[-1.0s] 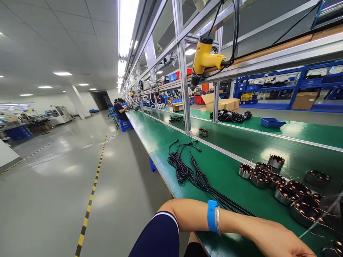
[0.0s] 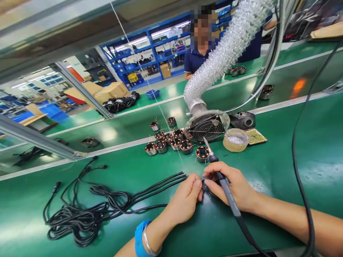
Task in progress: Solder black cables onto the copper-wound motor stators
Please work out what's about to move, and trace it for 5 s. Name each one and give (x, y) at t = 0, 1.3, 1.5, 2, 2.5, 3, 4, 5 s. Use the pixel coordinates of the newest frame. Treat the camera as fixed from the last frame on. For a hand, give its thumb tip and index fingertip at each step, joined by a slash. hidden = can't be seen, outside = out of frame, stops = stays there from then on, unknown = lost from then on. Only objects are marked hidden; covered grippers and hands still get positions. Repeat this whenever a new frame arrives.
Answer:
black power cable: (119, 203) (116, 205) (116, 205) (113, 208) (114, 204) (114, 201) (118, 201) (119, 200)
soldering iron: (225, 187) (223, 189) (227, 185) (220, 181) (220, 184) (223, 176) (253, 175) (249, 171)
right hand: (209, 180)/(206, 174) (208, 183)/(205, 177) (208, 182)/(205, 175) (209, 177)/(200, 172) (209, 179)/(202, 175) (210, 174)/(204, 169) (230, 170)/(221, 166) (227, 168)/(223, 167)

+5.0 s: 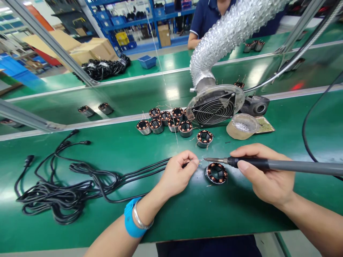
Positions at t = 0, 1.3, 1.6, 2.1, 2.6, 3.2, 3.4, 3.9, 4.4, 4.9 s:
soldering iron: (269, 165) (267, 199) (265, 201) (264, 200) (267, 198) (266, 198) (266, 198) (271, 193) (235, 183) (236, 184)
left hand: (198, 160)/(197, 166) (201, 161)/(199, 166) (200, 161)/(198, 167) (200, 160)/(198, 166) (200, 160)/(198, 166) (200, 160)/(198, 166) (200, 161)/(198, 167) (203, 163)/(197, 169) (209, 173)/(201, 181) (206, 168)/(199, 175)
right hand: (238, 158)/(233, 157) (240, 182)/(231, 179) (235, 182)/(227, 179) (235, 181)/(227, 179) (239, 181)/(231, 178) (238, 181)/(229, 178) (239, 181)/(229, 177) (237, 174)/(229, 167) (213, 169)/(206, 172) (214, 170)/(209, 172)

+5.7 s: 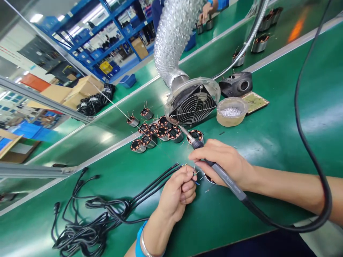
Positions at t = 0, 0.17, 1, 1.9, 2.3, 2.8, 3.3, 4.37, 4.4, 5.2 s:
black power cable: (116, 211) (115, 211) (106, 217) (106, 217) (108, 216) (110, 214) (110, 214) (110, 214) (110, 215) (106, 221)
soldering iron: (217, 168) (218, 166) (222, 188) (266, 186) (267, 163) (266, 171) (278, 205) (230, 185) (230, 185) (225, 177)
left hand: (196, 172)/(193, 178) (195, 169)/(193, 177) (198, 171)/(194, 182) (199, 170)/(197, 181) (196, 171)/(197, 182) (197, 171)/(198, 183) (197, 172)/(198, 182) (198, 173)/(202, 180) (198, 173)/(202, 180) (199, 171)/(198, 181)
right hand: (200, 159)/(191, 159) (203, 161)/(193, 161) (207, 176)/(194, 178) (229, 175)/(210, 166) (235, 166)/(225, 167) (235, 174)/(223, 175) (245, 193)/(225, 194) (209, 176)/(197, 175) (210, 176)/(198, 176) (208, 167)/(196, 167)

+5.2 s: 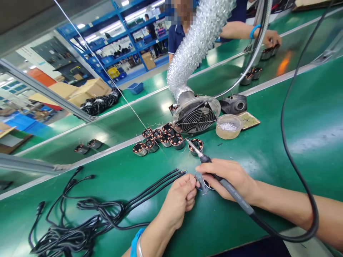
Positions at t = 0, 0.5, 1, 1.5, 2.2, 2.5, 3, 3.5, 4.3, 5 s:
black power cable: (110, 214) (105, 216) (98, 221) (93, 224) (97, 222) (98, 223) (101, 218) (109, 214) stops
soldering iron: (223, 181) (223, 193) (220, 194) (211, 183) (213, 183) (219, 184) (222, 179) (224, 182) (268, 177) (264, 177)
left hand: (199, 175)/(197, 186) (199, 182)/(200, 195) (199, 180)/(198, 192) (202, 181)/(200, 191) (204, 183)/(196, 189) (201, 179)/(195, 187) (199, 173)/(194, 184) (203, 174)/(196, 186) (203, 178)/(198, 190) (203, 178)/(197, 191)
right hand: (208, 172)/(198, 171) (208, 183)/(196, 185) (210, 190)/(196, 191) (211, 190)/(197, 192) (209, 185)/(199, 189) (209, 190)/(202, 186) (208, 174)/(200, 173) (210, 176)/(201, 174) (239, 175)/(230, 173) (236, 176)/(229, 177)

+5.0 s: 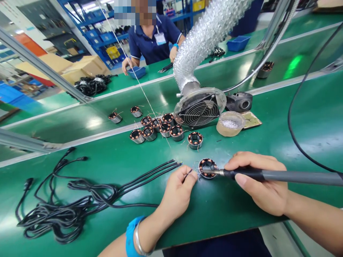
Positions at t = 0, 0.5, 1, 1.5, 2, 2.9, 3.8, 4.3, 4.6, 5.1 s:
soldering iron: (264, 175) (264, 192) (275, 198) (268, 215) (268, 218) (269, 162) (225, 177) (263, 215) (254, 216) (265, 182)
right hand: (236, 171)/(228, 172) (237, 186)/(225, 185) (246, 188)/(234, 183) (240, 198)/(227, 196) (238, 201)/(225, 199) (243, 147)/(239, 137) (211, 172)/(206, 174) (242, 200)/(226, 193) (237, 200)/(223, 200) (247, 166)/(237, 160)

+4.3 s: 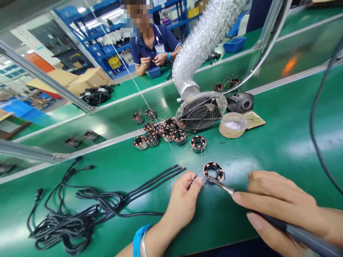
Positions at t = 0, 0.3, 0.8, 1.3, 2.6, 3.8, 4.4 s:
soldering iron: (274, 222) (265, 223) (274, 186) (257, 166) (232, 182) (228, 191) (230, 179)
copper-wound motor stator: (213, 173) (213, 173) (213, 173) (213, 173) (216, 178) (213, 183) (216, 177)
left hand: (204, 176)/(199, 189) (202, 177)/(199, 189) (203, 177)/(200, 189) (203, 178)/(200, 190) (204, 178)/(200, 181) (200, 178)/(199, 180) (208, 183)/(201, 187)
right hand: (251, 205)/(234, 199) (246, 206)/(230, 206) (254, 170)/(242, 163) (237, 153)/(229, 150) (218, 179)/(210, 177) (213, 184)/(203, 183) (216, 175)/(209, 169)

